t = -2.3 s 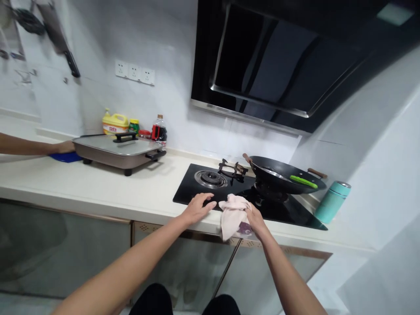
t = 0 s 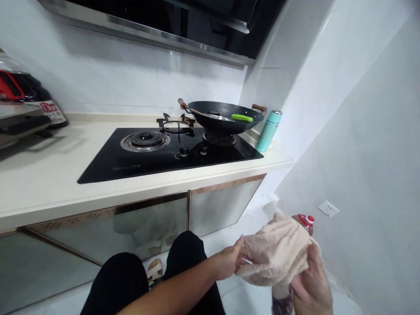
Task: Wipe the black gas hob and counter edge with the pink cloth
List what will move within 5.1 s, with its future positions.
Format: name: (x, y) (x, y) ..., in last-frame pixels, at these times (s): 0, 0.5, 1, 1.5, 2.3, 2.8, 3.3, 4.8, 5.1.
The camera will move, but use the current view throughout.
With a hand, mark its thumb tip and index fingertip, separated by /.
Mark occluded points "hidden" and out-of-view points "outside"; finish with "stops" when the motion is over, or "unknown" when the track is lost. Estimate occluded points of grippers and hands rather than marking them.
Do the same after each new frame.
pink cloth with purple band: (278, 255) (275, 257) (275, 245) (272, 240) (269, 249) (272, 239) (204, 217) (127, 179) (127, 179)
left hand: (244, 236)/(254, 258) (246, 242)/(240, 253) (237, 248)/(237, 241) (224, 206)/(228, 207) (230, 232)/(226, 227) (217, 209)/(219, 212) (128, 174)/(133, 172) (47, 196)/(56, 204) (51, 200)/(55, 207)
right hand: (309, 244)/(294, 229) (319, 254)/(304, 237) (312, 233)/(305, 226) (319, 238)/(310, 236) (317, 234)/(315, 235) (329, 226)/(327, 228) (278, 172)/(278, 178) (180, 196)/(177, 194) (197, 195)/(189, 185)

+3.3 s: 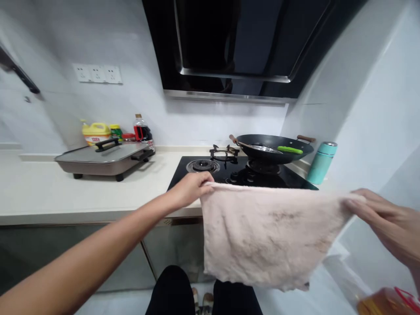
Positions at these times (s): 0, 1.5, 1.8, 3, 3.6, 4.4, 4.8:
pink cloth with purple band: (269, 234) (195, 194) (196, 194) hidden (176, 195) (177, 194) (181, 194)
left hand: (210, 189)/(212, 188) (156, 198)/(157, 205) (156, 202)/(156, 207) (144, 190)/(149, 191) stops
right hand: (347, 203)/(348, 211) (233, 215)/(230, 213) (248, 218)/(240, 207) unknown

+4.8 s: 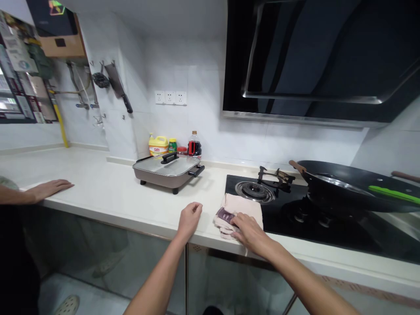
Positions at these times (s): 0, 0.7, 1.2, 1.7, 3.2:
pink cloth with purple band: (239, 220) (238, 225) (235, 219) (271, 208) (315, 246)
right hand: (232, 232)/(232, 228) (230, 216)/(229, 206) (228, 214)/(228, 203) (265, 199)/(271, 194) (312, 238)/(303, 227)

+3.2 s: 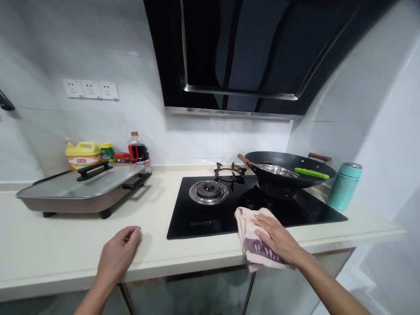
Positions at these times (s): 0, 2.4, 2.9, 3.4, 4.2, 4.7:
pink cloth with purple band: (261, 238) (263, 243) (358, 234) (334, 257) (297, 229) (229, 249)
right hand: (258, 231)/(252, 220) (255, 245)/(256, 235) (347, 215)/(347, 215) (324, 236)/(323, 239) (283, 213)/(281, 210) (217, 241)/(220, 236)

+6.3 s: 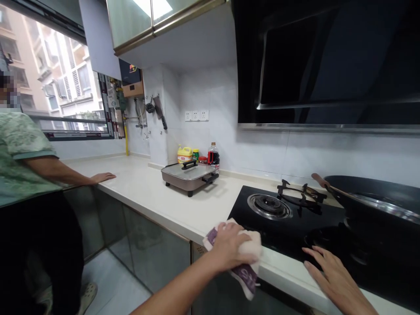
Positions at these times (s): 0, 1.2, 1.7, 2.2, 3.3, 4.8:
pink cloth with purple band: (236, 253) (210, 205) (219, 191) (225, 200) hidden (208, 199)
left hand: (258, 265)/(252, 242) (224, 202)/(219, 194) (232, 188)/(227, 185) (235, 195)/(234, 195) unknown

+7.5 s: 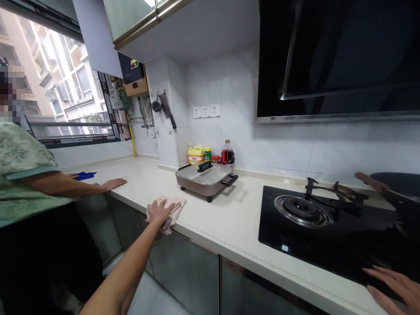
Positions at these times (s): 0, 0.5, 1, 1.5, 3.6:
pink cloth with purple band: (167, 213) (184, 224) (240, 254) (219, 241) hidden
left hand: (177, 206)/(172, 202) (189, 218)/(174, 213) (246, 249)/(226, 238) (220, 234)/(207, 228) (246, 225)/(241, 220)

